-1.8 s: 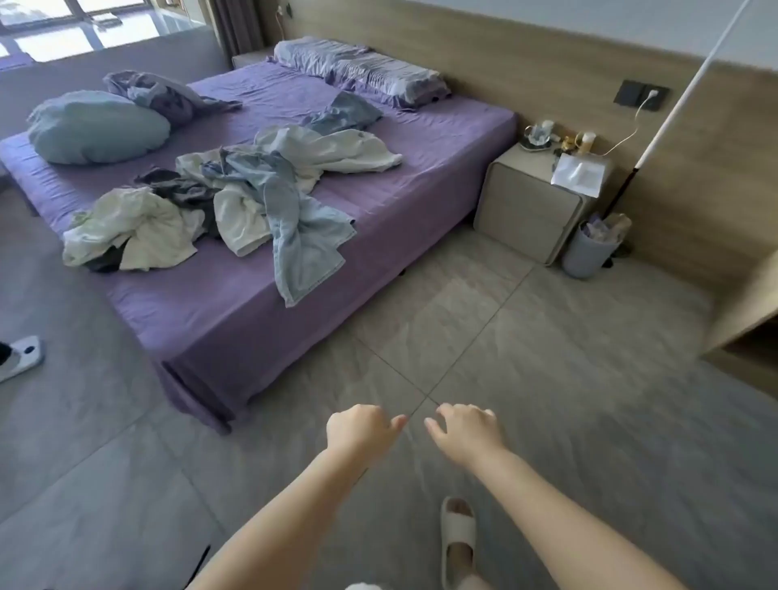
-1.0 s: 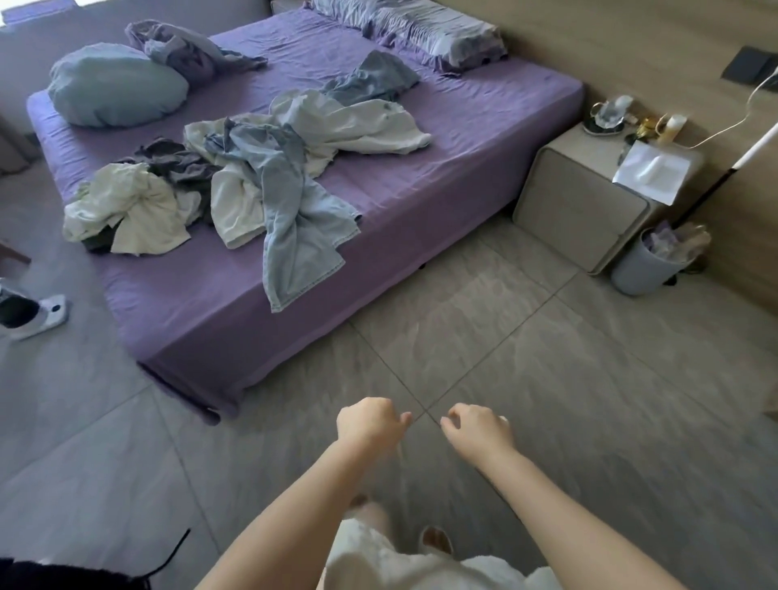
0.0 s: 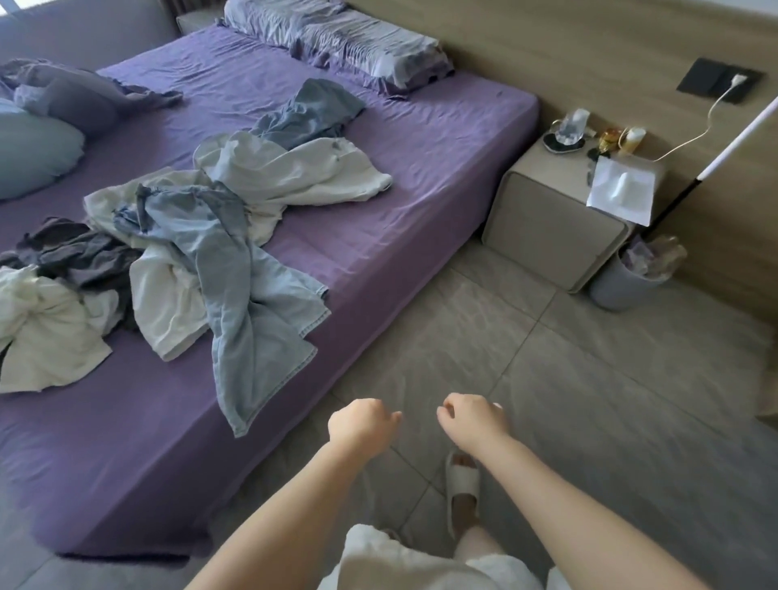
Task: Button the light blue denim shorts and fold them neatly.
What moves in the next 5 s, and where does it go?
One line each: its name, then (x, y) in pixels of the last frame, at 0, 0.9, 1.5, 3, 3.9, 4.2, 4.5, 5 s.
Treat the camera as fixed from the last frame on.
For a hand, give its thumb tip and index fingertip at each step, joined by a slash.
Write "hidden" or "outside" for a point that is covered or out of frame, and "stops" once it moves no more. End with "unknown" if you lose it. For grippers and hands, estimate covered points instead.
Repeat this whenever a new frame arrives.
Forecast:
left hand: (394, 409)/(378, 426) (429, 276)/(417, 294) (424, 213)/(411, 228) (420, 145)/(415, 153) (397, 122)/(398, 130) (387, 108)/(389, 121) (366, 110)/(369, 125) (329, 117)/(323, 129)
right hand: (442, 402)/(445, 405) (471, 269)/(473, 279) (463, 207)/(466, 218) (450, 126)/(456, 135) (421, 108)/(426, 116) (403, 101)/(408, 108) (380, 97)/(384, 105) (336, 104)/(332, 105)

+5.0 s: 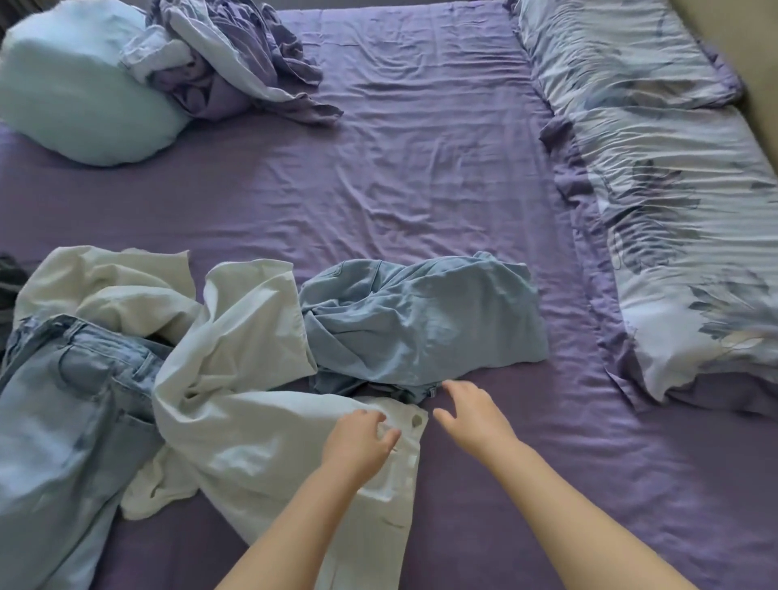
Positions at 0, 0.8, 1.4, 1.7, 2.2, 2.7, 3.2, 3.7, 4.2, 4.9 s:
light blue ripped jeans: (419, 322) (418, 331) (455, 387) (480, 513) outside outside outside outside outside outside
left hand: (396, 422)/(382, 409) (351, 338)/(354, 325) (470, 411)/(453, 400) (441, 441)/(411, 418) outside/(540, 499) outside outside outside outside outside
right hand: (436, 403)/(444, 376) (449, 346)/(449, 338) (474, 407)/(472, 372) (579, 537)/(569, 521) (629, 574)/(629, 552) outside outside outside unknown

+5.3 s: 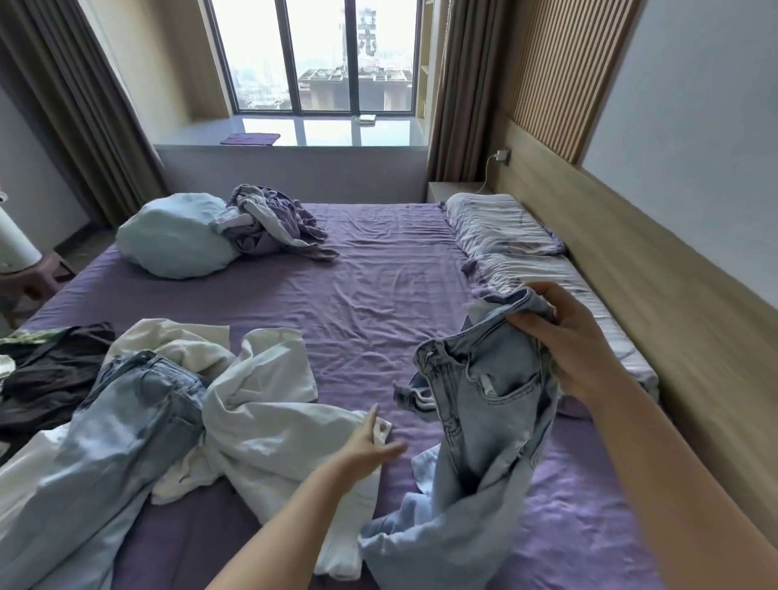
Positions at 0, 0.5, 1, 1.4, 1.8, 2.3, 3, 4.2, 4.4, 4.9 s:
light blue ripped jeans: (477, 444) (504, 448) (480, 472) (427, 487) (425, 510) (422, 516) (426, 527) (425, 519) stops
left hand: (408, 443)/(378, 401) (402, 388)/(424, 407) (376, 373)/(381, 376) (339, 412)/(341, 420) (339, 461)/(325, 473) (396, 521)/(401, 514) (373, 532)/(397, 514) (405, 537)/(403, 526) (409, 547)/(410, 540) (406, 533)/(405, 533)
right hand: (511, 315)/(514, 294) (585, 313)/(573, 290) (551, 364)/(545, 343) (525, 409)/(520, 405) (496, 452)/(495, 446) (416, 517)/(421, 499) (419, 526)/(420, 520) (418, 534)/(413, 518) (419, 546)/(418, 527) (411, 548)/(429, 511)

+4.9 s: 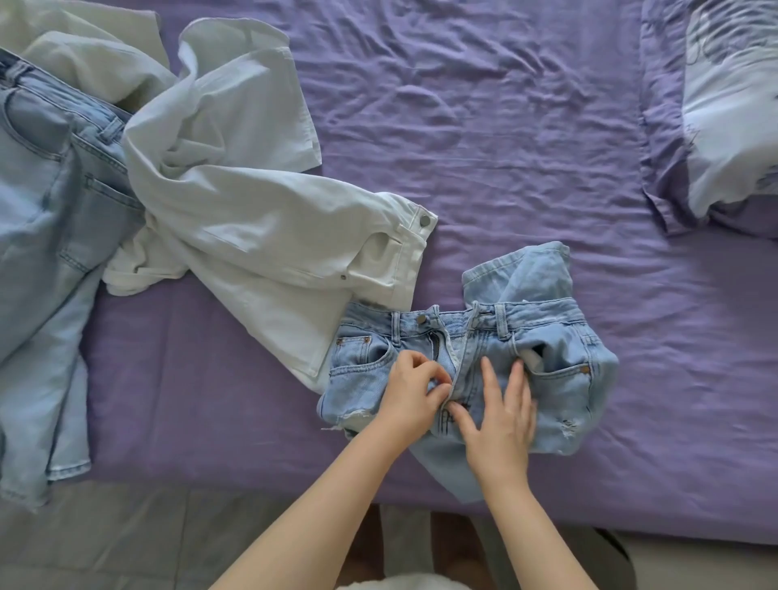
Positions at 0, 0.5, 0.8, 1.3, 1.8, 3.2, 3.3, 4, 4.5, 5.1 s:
left hand: (447, 380)/(445, 377) (459, 360)/(462, 357) (458, 384)/(459, 383) (450, 380)/(452, 378) (452, 390)/(453, 388) (426, 326)/(443, 313) (417, 327)/(435, 304) (470, 310)/(458, 316) (480, 339)/(467, 331) (474, 337)/(459, 312)
right hand: (451, 399)/(485, 357) (465, 379)/(475, 352) (464, 391)/(465, 370) (463, 391)/(468, 366) (451, 409)/(481, 388) (467, 363)/(471, 331) (469, 336)/(465, 304) (463, 338)/(458, 326) (476, 333)/(472, 323) (491, 312)/(494, 310)

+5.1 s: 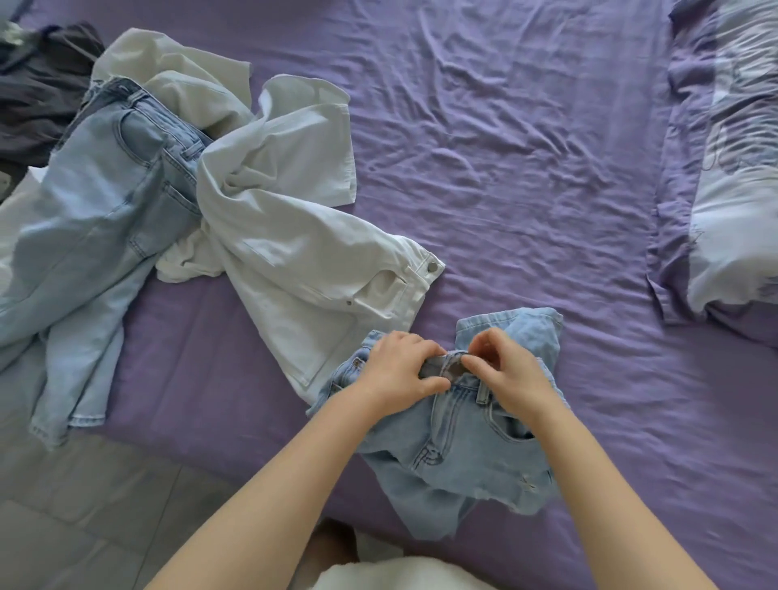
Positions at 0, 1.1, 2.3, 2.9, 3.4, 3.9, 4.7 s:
light blue ripped jeans: (456, 420) (477, 398) (477, 398) (477, 398) (477, 398) (477, 398) (446, 416)
white trousers: (308, 243) (299, 238) outside (137, 235) stops
left hand: (446, 379)/(440, 354) (255, 236)/(225, 243) outside outside outside (293, 304)/(304, 272) (386, 321)/(382, 346)
right hand: (465, 360)/(467, 359) (285, 283)/(319, 235) outside outside/(5, 131) (104, 211)/(121, 173) (360, 340)/(388, 306) (518, 391)/(572, 407)

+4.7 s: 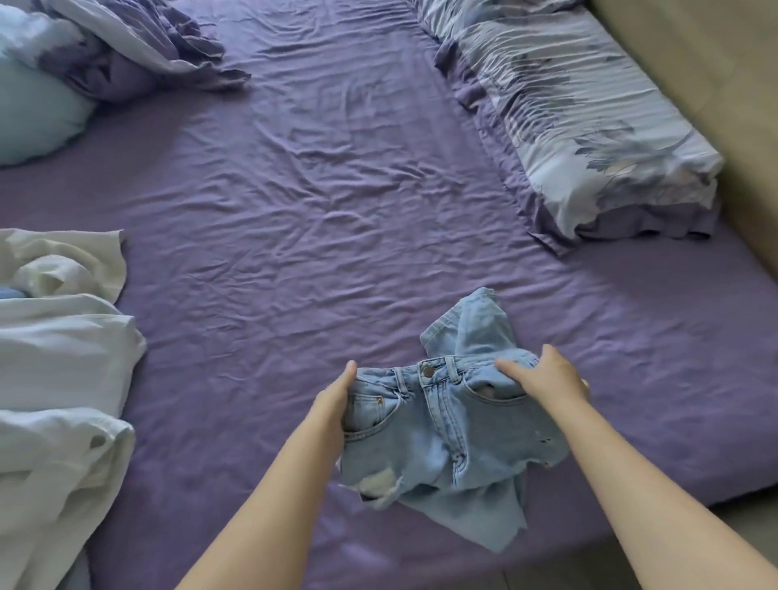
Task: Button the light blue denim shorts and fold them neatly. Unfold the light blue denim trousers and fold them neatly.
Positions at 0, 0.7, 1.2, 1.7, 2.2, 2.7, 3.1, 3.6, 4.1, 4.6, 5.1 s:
light blue ripped jeans: (456, 426) (437, 311) outside hidden hidden hidden outside (188, 136) (213, 233) (236, 231) (150, 187)
left hand: (364, 365)/(371, 390) (158, 39)/(202, 35) unknown
right hand: (497, 358)/(540, 348) outside unknown

